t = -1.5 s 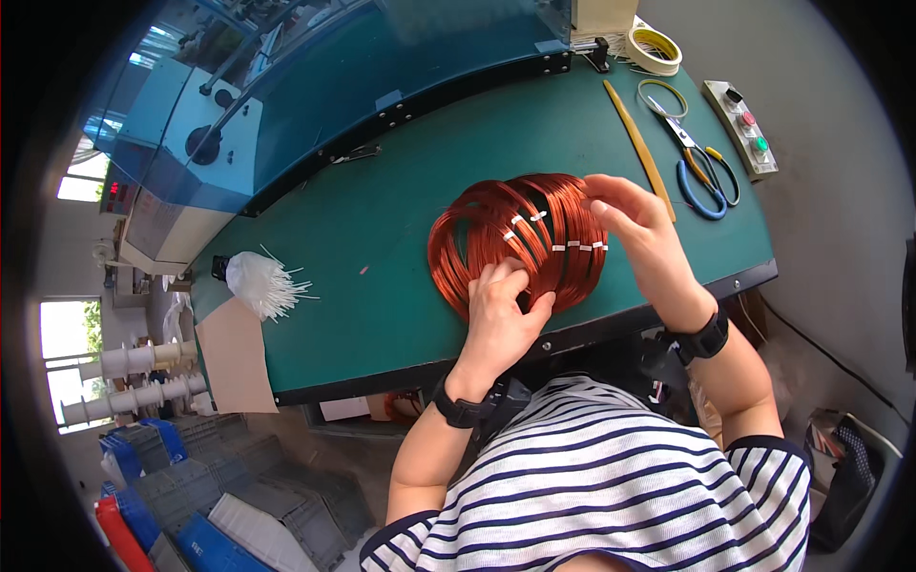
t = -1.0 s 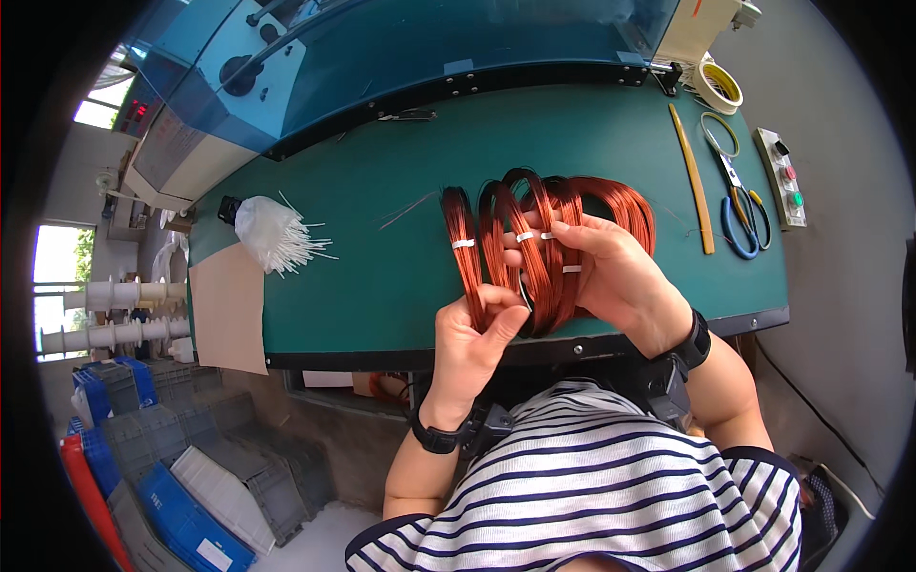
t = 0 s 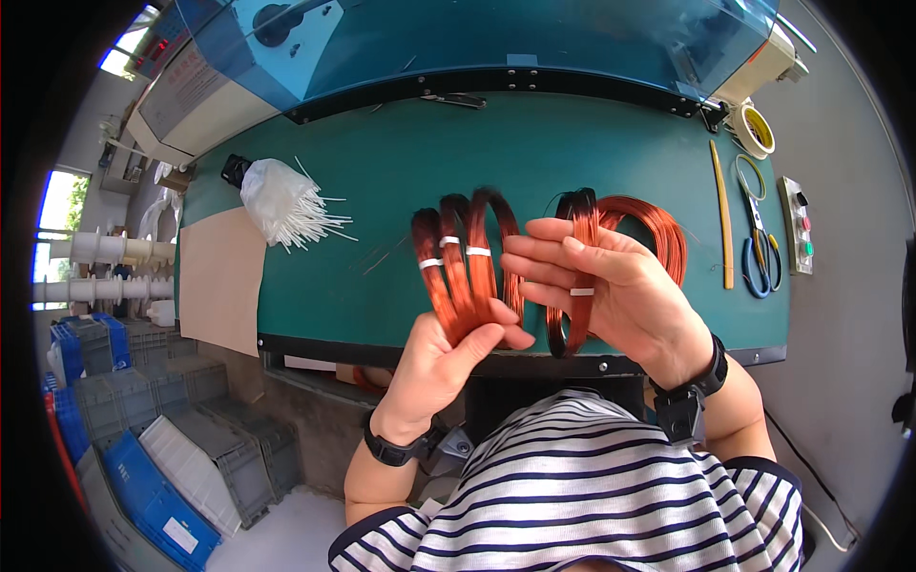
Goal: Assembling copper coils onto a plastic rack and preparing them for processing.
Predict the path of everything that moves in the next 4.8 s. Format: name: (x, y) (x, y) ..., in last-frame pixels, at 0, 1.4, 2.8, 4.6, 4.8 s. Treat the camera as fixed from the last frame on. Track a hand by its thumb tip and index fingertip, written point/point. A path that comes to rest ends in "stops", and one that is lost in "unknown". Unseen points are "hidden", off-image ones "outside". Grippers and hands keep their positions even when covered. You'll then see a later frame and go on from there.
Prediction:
copper wire coil bundle: (494, 269) (525, 279) (556, 267) (493, 227) (479, 223)
left hand: (498, 323)/(511, 319) (492, 281)/(513, 288) (544, 235)/(537, 212) (516, 293)/(521, 266) (478, 265)/(496, 253)
right hand: (567, 234)/(534, 226) (515, 257)/(491, 269) (567, 213)/(569, 196) (538, 157)/(482, 181) (557, 166)/(499, 180)

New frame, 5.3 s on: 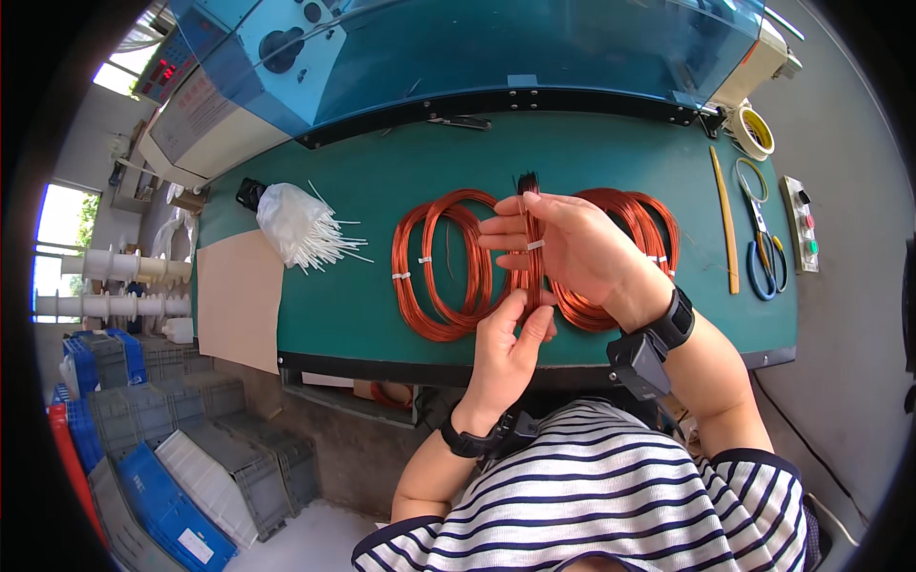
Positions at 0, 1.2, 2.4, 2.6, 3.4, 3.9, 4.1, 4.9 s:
copper wire coil bundle: (623, 250) (618, 268) (607, 309) (596, 299) (587, 283) (571, 268) (564, 264) (545, 260)
left hand: (551, 310)/(554, 304) (616, 329)/(623, 318) (581, 263)/(594, 262) (574, 254)/(582, 248) (584, 261)/(551, 219) (594, 344)/(595, 324) (582, 341)/(583, 316) (479, 302)/(453, 274)
right hand: (529, 196)/(500, 209) (683, 251)/(657, 245) (668, 259)/(629, 263) (628, 259)/(622, 237) (606, 247)/(607, 228) (620, 199)/(572, 212) (613, 198)/(564, 209) (620, 197)/(569, 215)

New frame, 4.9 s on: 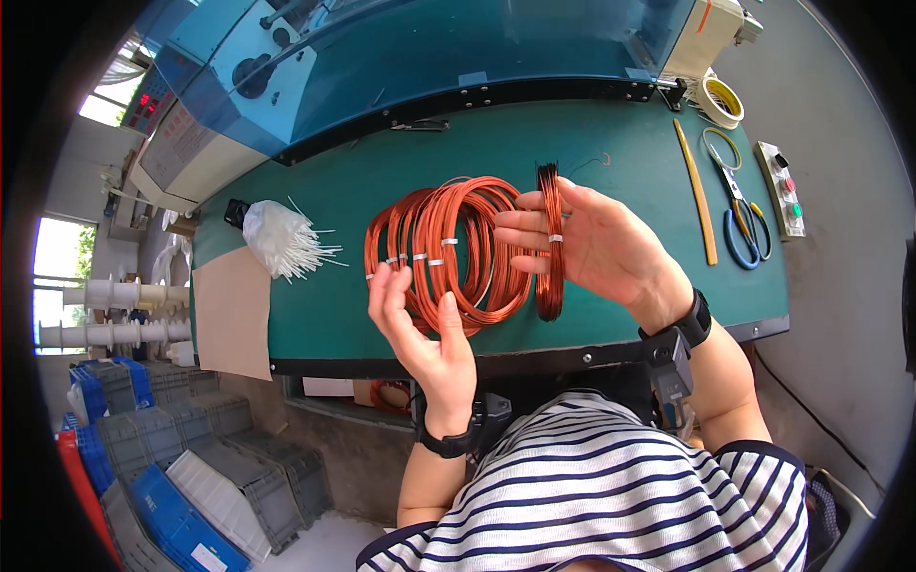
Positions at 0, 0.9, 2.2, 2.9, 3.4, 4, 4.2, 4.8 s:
copper wire coil bundle: (405, 255) (405, 255) (405, 255) (398, 264) (416, 265) (441, 245) (435, 246) (438, 274)
copper wire coil bundle: (501, 247) (514, 247) (487, 262) (494, 253) (462, 245) (499, 245) (495, 243) (494, 266)
left hand: (437, 294)/(409, 269) (567, 295)/(580, 313) (415, 175)/(410, 179) (486, 289)/(467, 309) (392, 265)/(380, 242) (501, 336)/(487, 282) (500, 332)/(494, 292) (512, 337)/(516, 307)
right hand: (564, 175)/(517, 201) (546, 185)/(538, 177) (486, 195)/(483, 194) (509, 213)/(507, 209) (405, 222)/(400, 235) (528, 163)/(463, 189) (528, 168)/(467, 189) (510, 183)/(452, 209)

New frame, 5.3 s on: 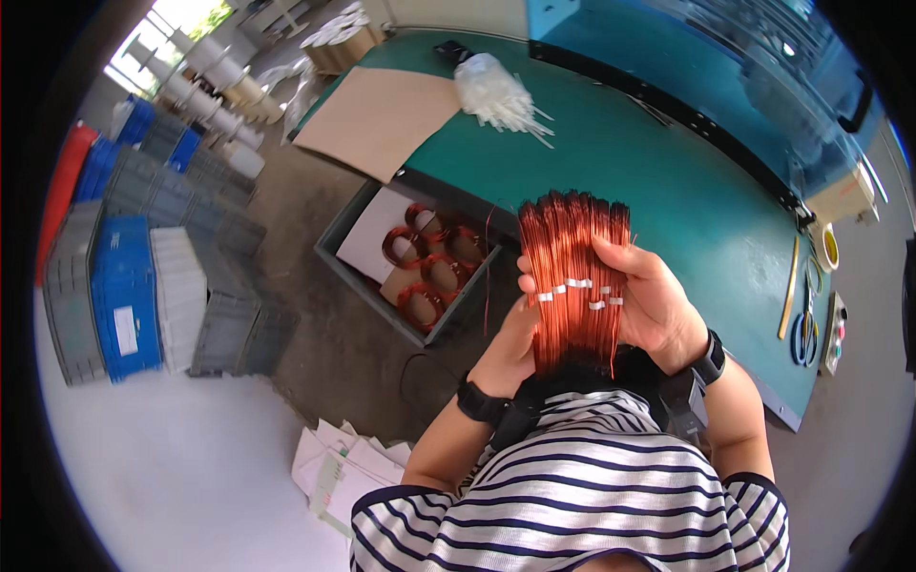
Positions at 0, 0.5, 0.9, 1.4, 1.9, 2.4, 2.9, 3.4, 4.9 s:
copper wire coil bundle: (550, 283) (382, 284) (373, 278) (386, 282) (388, 273) (388, 273) hidden hidden hidden
copper wire coil bundle: (601, 283) (390, 283) (375, 277) (388, 282) (388, 274) (388, 274) hidden hidden hidden
left hand: (562, 313)/(574, 284) (387, 293)/(391, 289) (376, 289)/(377, 290) (393, 301)/(391, 308) (432, 294)/(412, 286) (511, 290)/(502, 272) (557, 221)/(556, 206) (556, 217)/(557, 202) (549, 216)/(551, 212)
right hand: (600, 228)/(541, 236) (472, 238)/(450, 182) (516, 244)/(490, 206) (520, 245)/(480, 196) (512, 261)/(487, 230) (460, 236)/(443, 203) (729, 260)/(732, 259) (800, 280)/(800, 281) (774, 279)/(777, 280)

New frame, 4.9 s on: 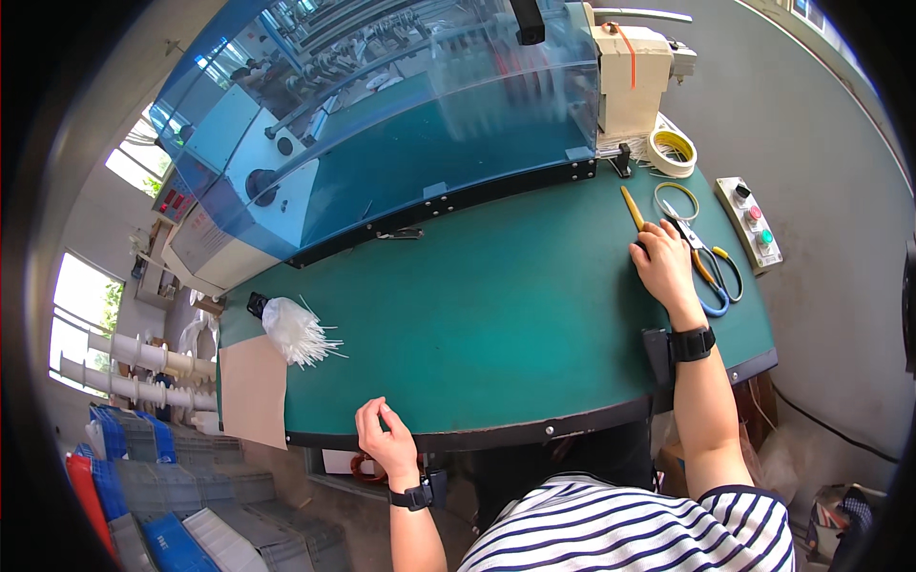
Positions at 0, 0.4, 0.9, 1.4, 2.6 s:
flat yellow stick: (644, 233) (644, 233) (644, 233) (644, 233) (627, 225)
left hand: (379, 406)/(379, 400) (387, 401)/(388, 398) (404, 386)/(398, 382) (524, 287)/(520, 267) (476, 274)/(483, 273)
right hand: (633, 248)/(640, 242) (635, 244)/(641, 234) (657, 227)/(663, 217) (712, 232)/(717, 236) (622, 227)/(606, 216)

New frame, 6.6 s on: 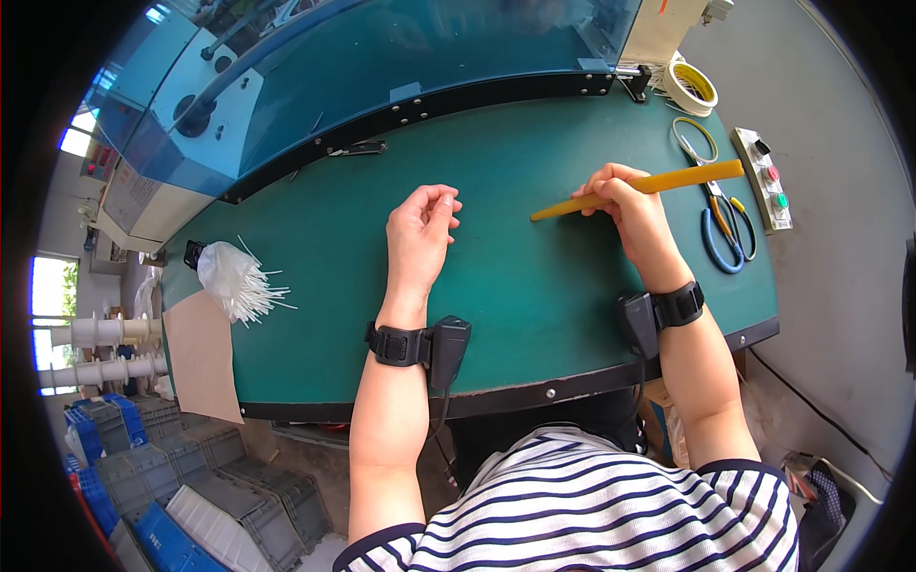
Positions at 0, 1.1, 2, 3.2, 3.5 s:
flat yellow stick: (640, 187) (642, 186) (637, 193) (491, 257) (482, 258)
right hand: (599, 183)/(590, 193) (603, 181)/(596, 192) (599, 182)/(596, 195) (588, 172)/(578, 181) (575, 176)/(569, 184)

